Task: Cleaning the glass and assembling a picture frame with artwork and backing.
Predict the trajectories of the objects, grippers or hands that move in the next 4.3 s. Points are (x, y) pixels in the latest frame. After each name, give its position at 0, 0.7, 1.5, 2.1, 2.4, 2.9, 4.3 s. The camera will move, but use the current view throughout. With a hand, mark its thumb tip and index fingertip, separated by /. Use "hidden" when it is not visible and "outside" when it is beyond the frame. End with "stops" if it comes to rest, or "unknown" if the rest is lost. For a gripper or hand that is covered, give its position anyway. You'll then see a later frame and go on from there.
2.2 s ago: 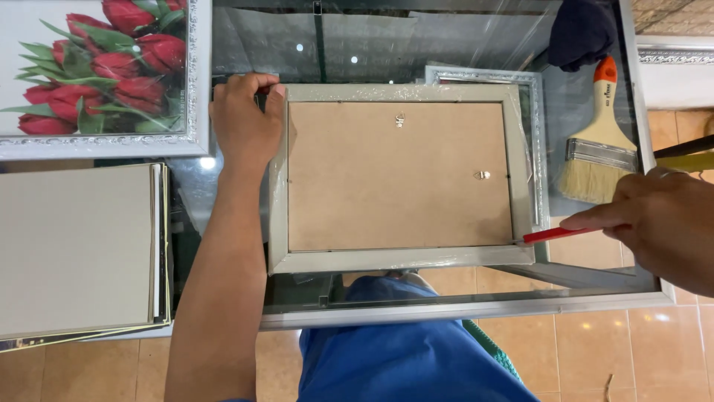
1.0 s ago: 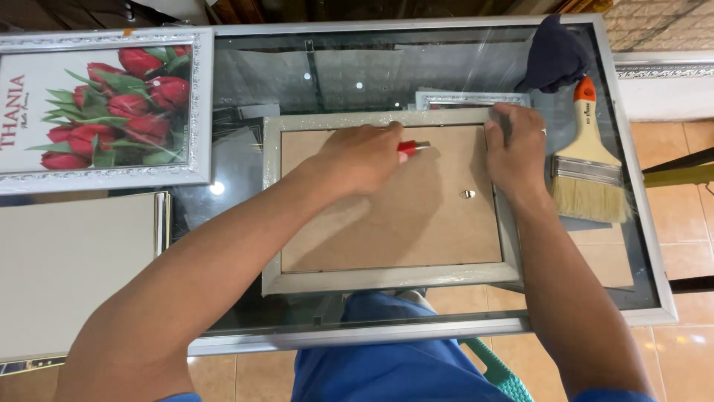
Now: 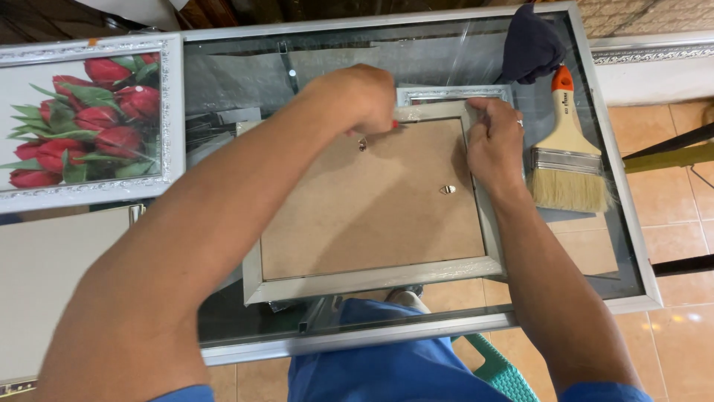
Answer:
red utility knife: (390, 124) (205, 159) (236, 264) (344, 200) (413, 162) (428, 237) (237, 224)
left hand: (374, 125)/(358, 128) (229, 142)/(213, 168) (210, 282)/(208, 304) (347, 201)/(334, 215) (429, 144)/(423, 142) (458, 225)/(455, 228) (238, 231)/(225, 229)
right hand: (485, 130)/(471, 106) (478, 130)/(464, 104) (475, 128)/(460, 102) (490, 114)/(470, 104) (495, 109)/(474, 102) (495, 109)/(472, 102) (476, 118)/(472, 101)

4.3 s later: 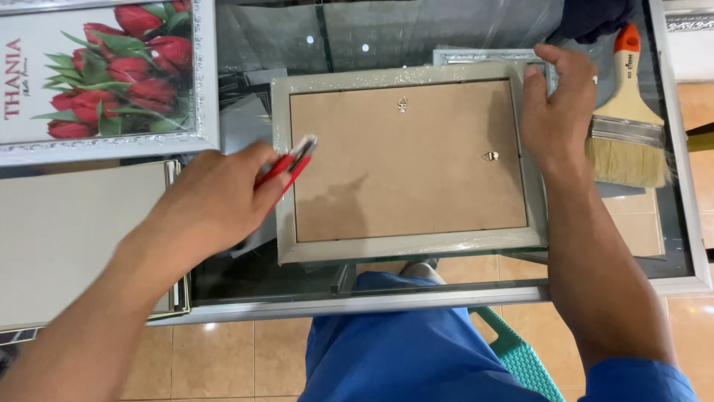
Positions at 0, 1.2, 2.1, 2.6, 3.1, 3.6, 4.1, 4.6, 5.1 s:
red utility knife: (279, 173) (216, 194) stops
left hand: (282, 178)/(267, 177) (384, 233)/(372, 220) (411, 377)/outside (337, 90)/(338, 85) (332, 78)/(328, 84) (297, 108)/(297, 112) (293, 167)/(278, 174) (332, 220)/(330, 228) (339, 222)/(334, 241)
right hand: (535, 72)/(533, 52) (474, 90)/(471, 79) (341, 80)/(339, 78) (387, 86)/(385, 74) (459, 77)/(467, 74) (501, 98)/(504, 102) (526, 145)/(537, 154) (495, 214)/(496, 218) (497, 221)/(501, 232)

